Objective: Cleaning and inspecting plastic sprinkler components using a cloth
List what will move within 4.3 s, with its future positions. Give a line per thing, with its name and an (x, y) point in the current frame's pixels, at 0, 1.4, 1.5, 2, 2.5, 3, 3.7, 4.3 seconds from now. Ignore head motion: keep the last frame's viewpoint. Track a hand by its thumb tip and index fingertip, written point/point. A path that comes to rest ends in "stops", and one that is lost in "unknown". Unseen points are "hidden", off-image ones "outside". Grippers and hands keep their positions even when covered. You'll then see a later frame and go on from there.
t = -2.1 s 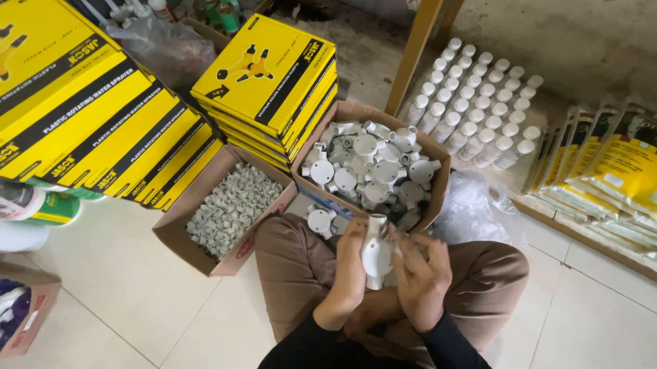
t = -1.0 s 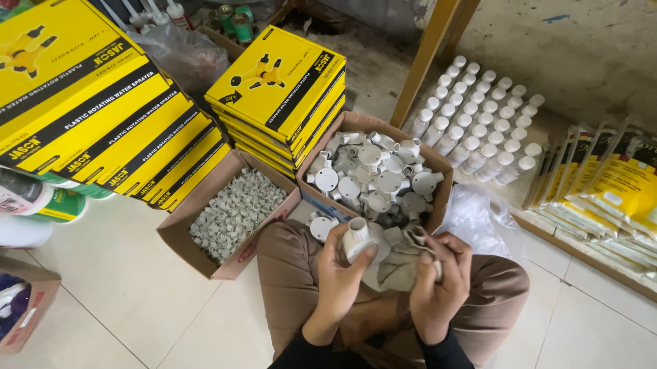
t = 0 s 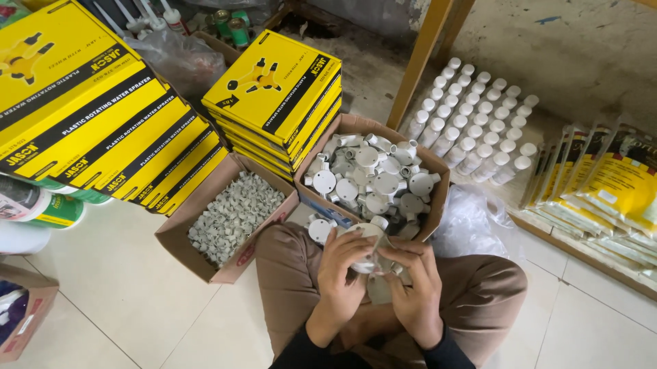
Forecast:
white round plastic junction fitting: (365, 246) (325, 237) (324, 232) (319, 225) (323, 229) stops
white round plastic junction fitting: (386, 184) (386, 184) (386, 184) (386, 184) (386, 184) (390, 190) (378, 221) (370, 228)
beige cleaning cloth: (384, 275) (345, 284) (343, 283) (354, 277) (381, 252) (383, 247) (418, 252) (397, 238)
left hand: (376, 264)/(367, 250) (325, 244)/(310, 234) (327, 242)/(309, 232) (333, 233)/(316, 216) (370, 195)/(363, 178) (383, 198)/(376, 195) (361, 211)/(377, 192) (349, 219)/(365, 200)
right hand: (384, 262)/(386, 250) (334, 245)/(337, 249) (332, 243)/(336, 247) (342, 241)/(352, 247) (394, 214)/(395, 209) (398, 205)/(397, 215) (448, 219)/(442, 228) (380, 253)/(371, 242)

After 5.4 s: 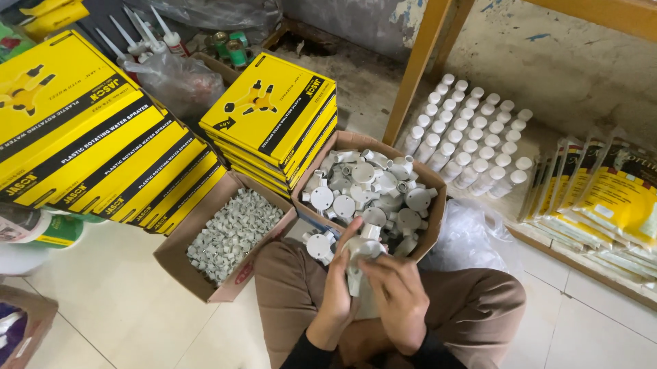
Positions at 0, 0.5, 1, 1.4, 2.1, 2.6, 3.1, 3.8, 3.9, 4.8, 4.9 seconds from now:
white round plastic junction fitting: (364, 253) (369, 252) (368, 255) (367, 261) (367, 261) (373, 256) (363, 262) (359, 262) (358, 265) stops
beige cleaning cloth: (373, 262) (365, 282) (370, 296) (386, 276) (384, 279) (371, 290) (386, 281) (384, 277) (383, 279) (375, 276) (373, 281)
left hand: (345, 250)/(361, 222) (345, 253)/(360, 225) (340, 251)/(357, 227) (350, 257)/(366, 230) (352, 256)/(366, 229) (347, 250)/(362, 228) (369, 266)/(370, 242) (350, 268)/(356, 244) (345, 268)/(352, 244) (331, 261)/(341, 243) (332, 268)/(343, 249)
right hand: (365, 272)/(362, 263) (360, 276)/(361, 267) (364, 280)/(366, 275) (379, 259)/(381, 253) (380, 260)/(381, 253) (365, 277)/(365, 268) (388, 262)/(390, 260) (382, 253)/(385, 250) (389, 255)/(389, 251) (382, 278)/(384, 255) (391, 270)/(383, 257)

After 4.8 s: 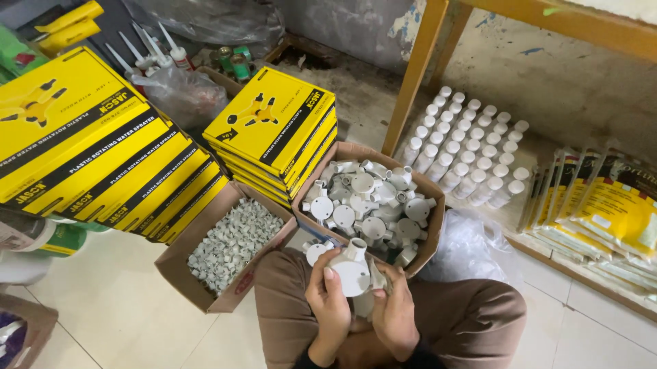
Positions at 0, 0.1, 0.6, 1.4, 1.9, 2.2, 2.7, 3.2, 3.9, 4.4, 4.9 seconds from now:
white round plastic junction fitting: (350, 274) (352, 277) (343, 269) (350, 269) (357, 283) (358, 257) (345, 257) (353, 260) (362, 263) (364, 269) (365, 272)
beige cleaning cloth: (374, 285) (372, 291) (370, 287) (364, 310) (380, 340) (372, 306) (382, 291) (384, 266) (397, 267) (384, 279) (374, 312)
left hand: (329, 270)/(339, 253) (330, 277)/(342, 258) (322, 252)/(347, 245) (331, 256)/(349, 247) (346, 281)/(363, 272) (356, 284)/(359, 251) (325, 256)/(340, 232) (328, 255)/(350, 234) (336, 258)/(360, 240) (342, 260)/(364, 240) (344, 271)/(364, 239)
right hand: (380, 288)/(383, 265) (389, 279)/(381, 267) (376, 288)/(369, 271) (379, 291)/(374, 274) (376, 291)/(372, 287) (373, 277)/(367, 271) (400, 276)/(392, 276) (358, 296)/(350, 275) (366, 301)/(352, 282) (375, 293)/(373, 265) (394, 269)/(388, 249)

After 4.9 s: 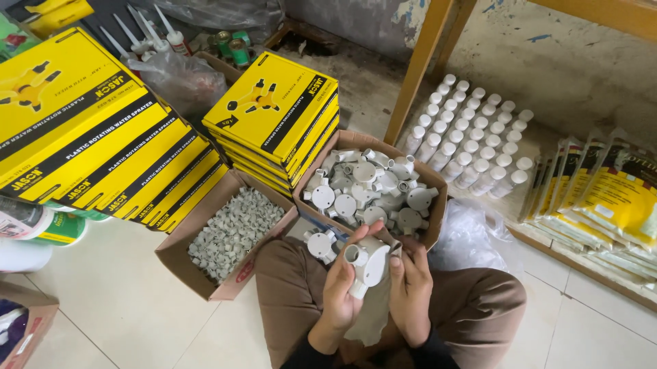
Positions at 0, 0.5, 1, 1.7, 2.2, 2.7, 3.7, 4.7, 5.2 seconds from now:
white round plastic junction fitting: (368, 262) (374, 274) (369, 280) (361, 265) (354, 264) (357, 269) (347, 264) (375, 266) (368, 267)
beige cleaning cloth: (376, 302) (398, 268) (398, 262) (384, 293) (379, 287) (377, 289) (374, 277) (395, 293) (394, 275)
left hand: (347, 261)/(367, 229) (389, 280)/(376, 253) (384, 282)/(380, 245) (376, 272)/(364, 251) (368, 275)/(352, 242) (362, 260)/(353, 231) (351, 254)/(342, 221) (397, 290)/(390, 276) (358, 256)/(366, 242)
right hand: (396, 259)/(390, 240) (403, 265)/(394, 246) (373, 282)/(361, 264) (395, 257)/(389, 247) (376, 272)/(370, 243) (383, 264)/(388, 263) (381, 287)/(375, 261) (420, 262)/(421, 287) (404, 270)/(398, 271)

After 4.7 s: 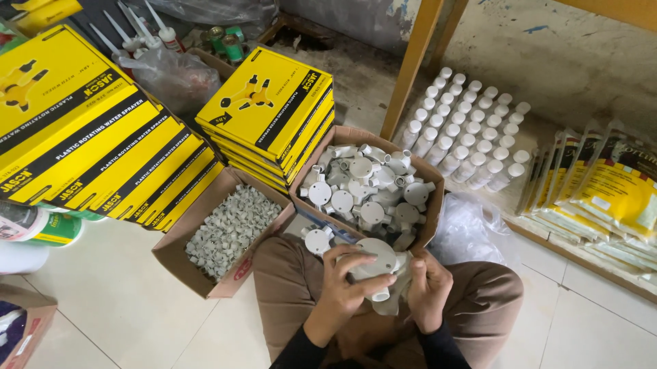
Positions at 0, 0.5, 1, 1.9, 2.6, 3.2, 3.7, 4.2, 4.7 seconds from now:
white round plastic junction fitting: (373, 261) (366, 263) (365, 266) (376, 258) (345, 254) (354, 274) (361, 270) (370, 260) (370, 255)
beige cleaning cloth: (393, 288) (393, 270) (385, 282) (389, 285) (384, 288) (382, 276) (384, 288) (390, 281) (384, 284)
left hand: (395, 286)/(388, 271) (356, 252)/(364, 237) (367, 264)/(369, 237) (378, 280)/(360, 247) (343, 268)/(336, 223) (377, 290)/(371, 240) (365, 263)/(367, 253) (375, 284)/(368, 246) (370, 269)/(353, 227)
right hand: (418, 258)/(419, 282) (402, 265)/(397, 266) (389, 264)/(396, 261) (399, 261)/(399, 258) (415, 279)/(401, 274) (378, 276)/(387, 272) (389, 268)/(396, 271) (401, 259)/(402, 262) (397, 258)/(399, 260)

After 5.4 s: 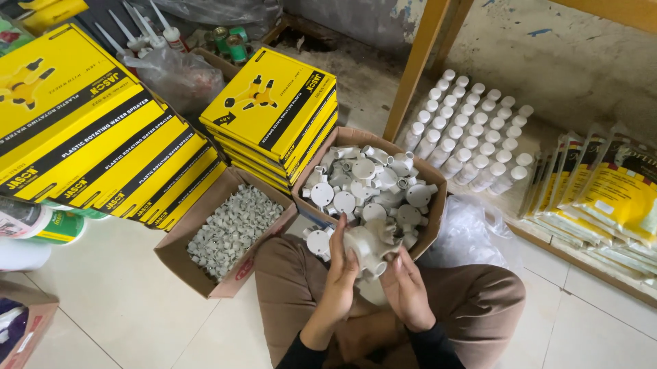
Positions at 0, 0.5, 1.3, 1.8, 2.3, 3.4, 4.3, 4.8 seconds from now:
white round plastic junction fitting: (365, 249) (357, 253) (369, 256) (357, 254) (352, 263) (319, 238) stops
beige cleaning cloth: (378, 279) (381, 265) (386, 265) (372, 294) (358, 307) (345, 286) (371, 301) (388, 280)
left hand: (350, 256)/(344, 219) (342, 246)/(375, 224) (371, 273)/(361, 228) (341, 256)/(345, 225) (331, 256)/(343, 236) (320, 246)/(303, 235) (383, 268)/(357, 257) (386, 234)/(375, 202)
right hand: (393, 260)/(380, 239) (372, 288)/(364, 269) (388, 259)/(392, 238) (377, 268)/(381, 246) (377, 263)/(369, 251) (332, 250)/(338, 236) (377, 278)/(379, 270) (413, 271)/(399, 273)

